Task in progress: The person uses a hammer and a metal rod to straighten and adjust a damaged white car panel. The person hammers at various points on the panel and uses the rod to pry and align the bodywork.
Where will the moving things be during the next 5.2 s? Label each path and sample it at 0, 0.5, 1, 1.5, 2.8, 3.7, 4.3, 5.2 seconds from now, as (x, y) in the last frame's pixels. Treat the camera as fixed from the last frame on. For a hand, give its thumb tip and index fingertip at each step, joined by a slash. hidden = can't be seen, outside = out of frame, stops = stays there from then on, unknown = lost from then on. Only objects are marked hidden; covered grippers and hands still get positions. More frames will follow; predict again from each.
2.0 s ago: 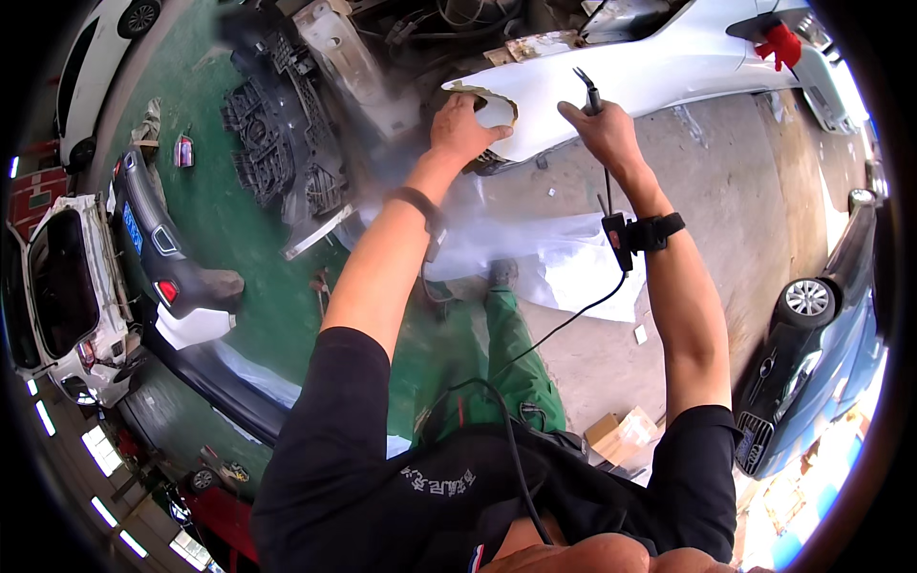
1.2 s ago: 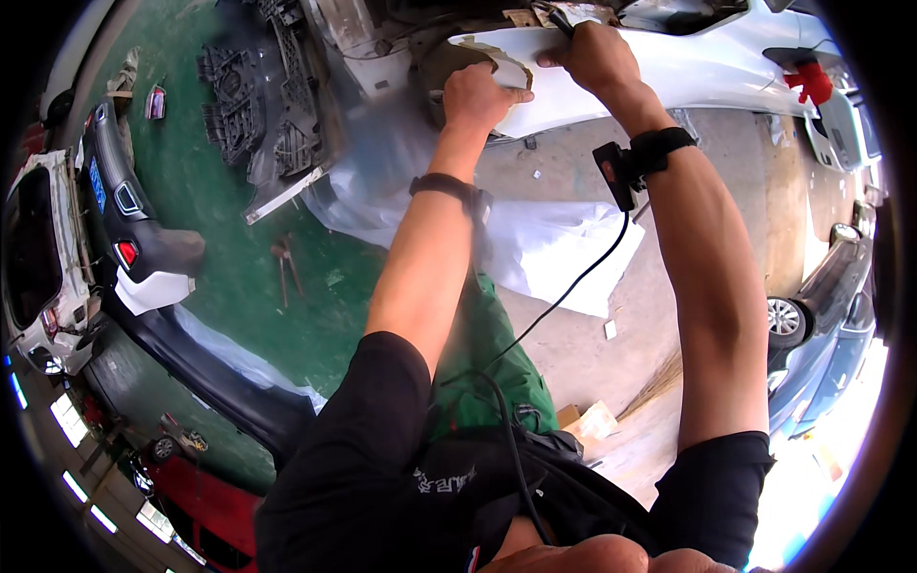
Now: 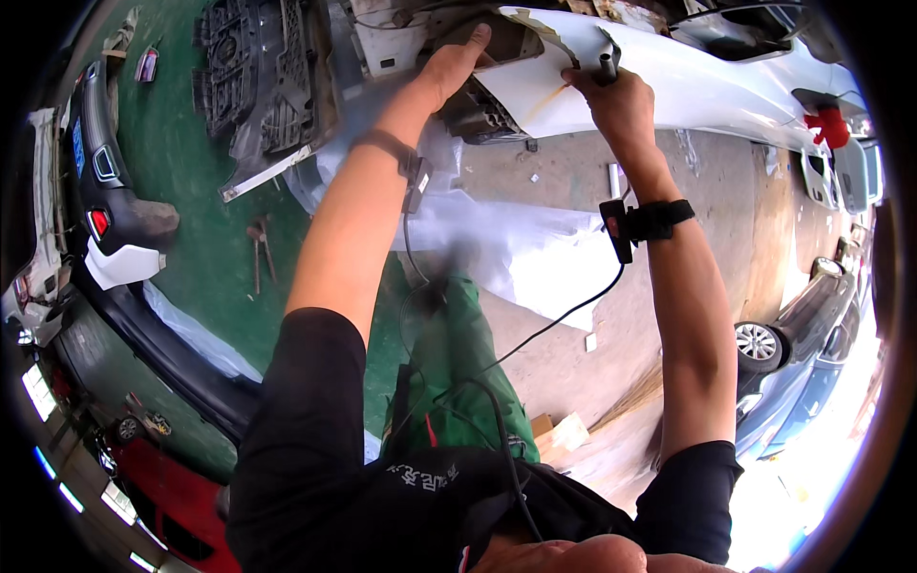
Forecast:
bunch of metal tools (T-handle wrench, socket wrench, pliers): (608, 69) (607, 70) (610, 64) (617, 75) (592, 151) (614, 289) (540, 311) (446, 272)
left hand: (491, 31)/(494, 64) (491, 60)/(485, 68) (479, 57)/(478, 57) (496, 56)/(497, 58) (475, 57)/(472, 57) (449, 99)/(445, 89) (366, 389)/(365, 386) (289, 457)/(300, 451)
right hand: (568, 77)/(589, 90) (567, 77)/(592, 90) (571, 69)/(592, 82) (566, 76)/(596, 97) (570, 68)/(589, 88) (635, 242)/(623, 259) (556, 287)/(548, 291) (465, 236)/(457, 240)

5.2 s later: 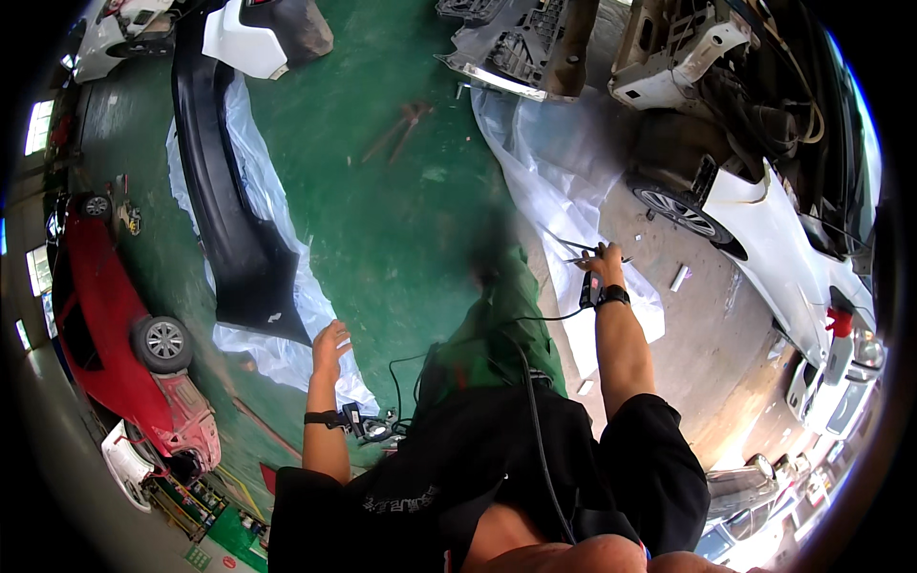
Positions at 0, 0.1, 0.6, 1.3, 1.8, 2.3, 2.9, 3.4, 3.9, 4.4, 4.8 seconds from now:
bunch of metal tools (T-handle wrench, socket wrench, pliers): (592, 252) (581, 240) (520, 155) (510, 118) stops
grey cross-peen hammer: (405, 133) (405, 133) (405, 133) (412, 136) (432, 129) (543, 170) (636, 327) (658, 305) (714, 265) (714, 226) (709, 219)
left hand: (334, 322)/(341, 323) (334, 308)/(340, 310) (437, 198)/(443, 203) (409, 170)/(414, 172) (403, 176)/(408, 177) (453, 125)/(458, 129) (701, 165)/(703, 148) (727, 189)/(731, 182) (726, 188)/(729, 184) (735, 174)/(730, 175) (734, 174)/(731, 173)
right hand: (606, 239)/(594, 238) (597, 230)/(587, 228) (538, 147)/(531, 146) (418, 146)/(430, 148) (433, 143)/(437, 154) (525, 187)/(517, 197) (602, 313)/(585, 320) (629, 293)/(615, 296) (688, 251)/(677, 251) (696, 214)/(687, 219) (695, 208)/(686, 214)

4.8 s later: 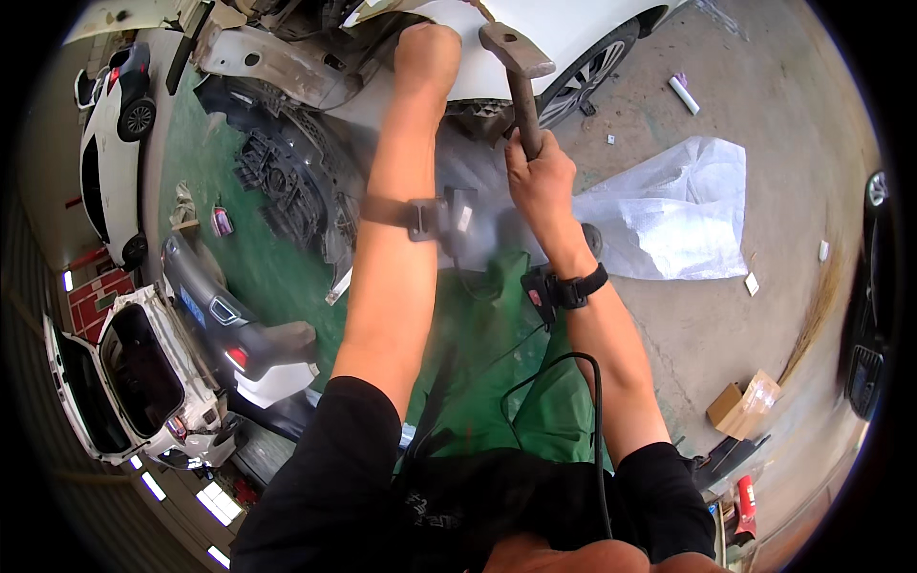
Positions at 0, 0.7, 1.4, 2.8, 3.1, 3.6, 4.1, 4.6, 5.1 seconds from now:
grey cross-peen hammer: (526, 117) (534, 93) (552, 91) (654, 287) (683, 331) (732, 252) (650, 345) (439, 350) (428, 342)
left hand: (447, 34)/(445, 39) (455, 37)/(453, 43) (447, 43)/(459, 44) (458, 82)/(472, 59) (384, 208)/(394, 171) (367, 427)/(381, 418) (372, 420)/(384, 418) (402, 348)/(399, 353) (413, 330)/(406, 328)
right hand: (515, 123)/(528, 138) (520, 103)/(532, 115) (536, 99)/(550, 106) (649, 264)/(651, 286) (694, 307)/(697, 322) (726, 222)/(732, 235) (616, 282)/(622, 293) (440, 347)/(441, 354) (427, 339)/(429, 342)

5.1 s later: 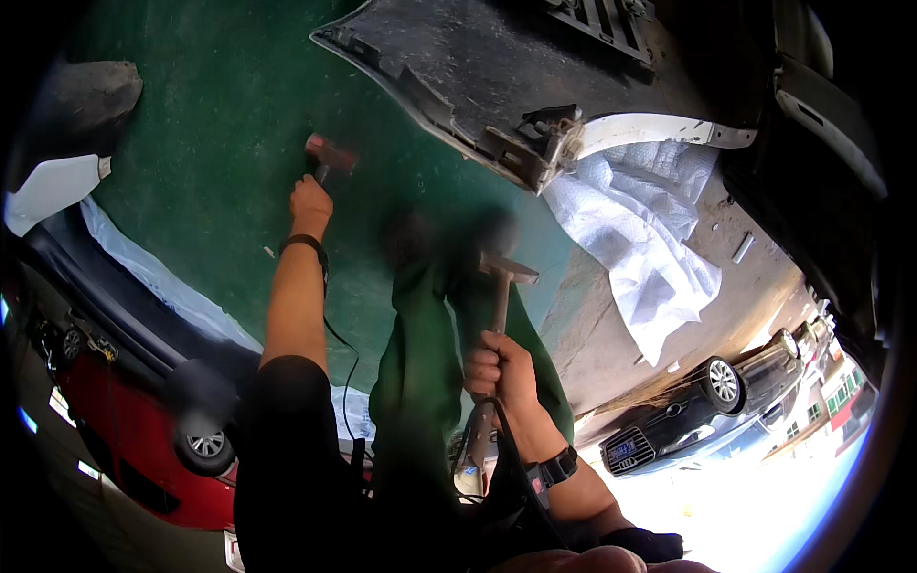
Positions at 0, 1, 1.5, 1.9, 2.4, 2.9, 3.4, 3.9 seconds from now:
grey cross-peen hammer: (494, 341) (732, 507) (779, 469) (800, 448) (845, 413) (832, 438) (848, 404) (852, 416)
right hand: (489, 329)/(497, 343) (741, 502)/(725, 511) (785, 471)/(773, 478) (810, 444)/(803, 450) (850, 414)/(847, 420) (840, 434)/(845, 434) (854, 412)/(853, 402) unknown

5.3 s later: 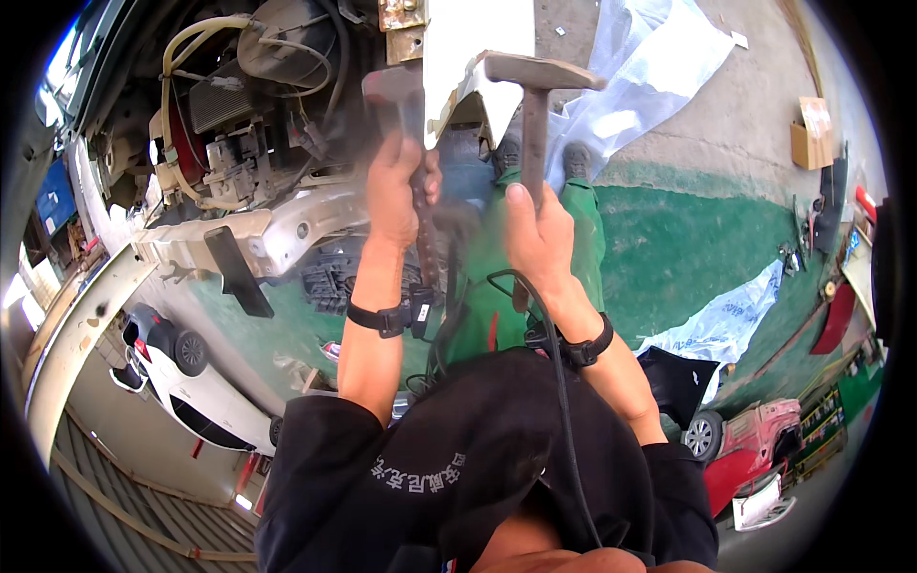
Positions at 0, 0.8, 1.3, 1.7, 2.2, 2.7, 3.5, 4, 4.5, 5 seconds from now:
grey cross-peen hammer: (533, 160) (562, 150) (564, 151) (531, 147) (523, 145) (543, 142) (563, 150) (543, 153) (687, 190) (740, 143)
red-headed club hammer: (418, 172) (424, 169) (436, 167) (431, 167) (434, 167) (440, 163) (437, 174) (431, 166) (430, 245) (453, 334)
left hand: (407, 131)/(422, 143) (422, 122)/(435, 118) (441, 109)/(442, 111) (438, 111)/(443, 111) (431, 108)/(433, 110) (438, 102)/(443, 109) (446, 124)/(446, 135) (431, 126)/(444, 126) (430, 215)/(437, 220) (428, 310)/(431, 315)
right hand: (509, 184)/(511, 190) (531, 166)/(520, 179) (529, 159)/(518, 177) (511, 158)/(512, 170) (517, 157)/(520, 173) (529, 154)/(524, 176) (540, 160)/(529, 189) (517, 166)/(517, 190) (699, 154)/(687, 173) (737, 106)/(728, 147)

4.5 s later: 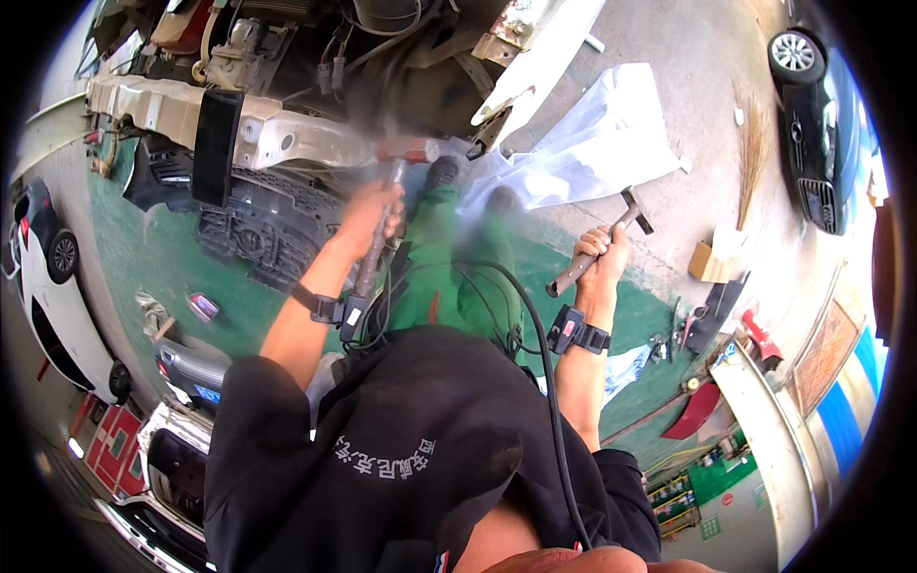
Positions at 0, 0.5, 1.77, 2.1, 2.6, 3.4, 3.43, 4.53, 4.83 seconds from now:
grey cross-peen hammer: (605, 244) (663, 215) (520, 41) outside (607, 9) (593, 9) (585, 7) (464, 10) (466, 1)
red-headed club hammer: (385, 212) (356, 309) (426, 329) (450, 334) (445, 328) (453, 328) stops
left hand: (399, 187)/(401, 193) (341, 278)/(342, 285) (402, 302)/(408, 304) (427, 309)/(431, 309) (424, 302)/(428, 303) (434, 301)/(439, 304) stops
right hand: (622, 222)/(610, 231) (670, 192)/(654, 215) (511, 49)/(548, 43) (453, 22)/(506, 15) (590, 21)/(637, 20) (578, 22)/(629, 21) (572, 18)/(624, 17) (457, 34)/(508, 19) (463, 19)/(519, 12)

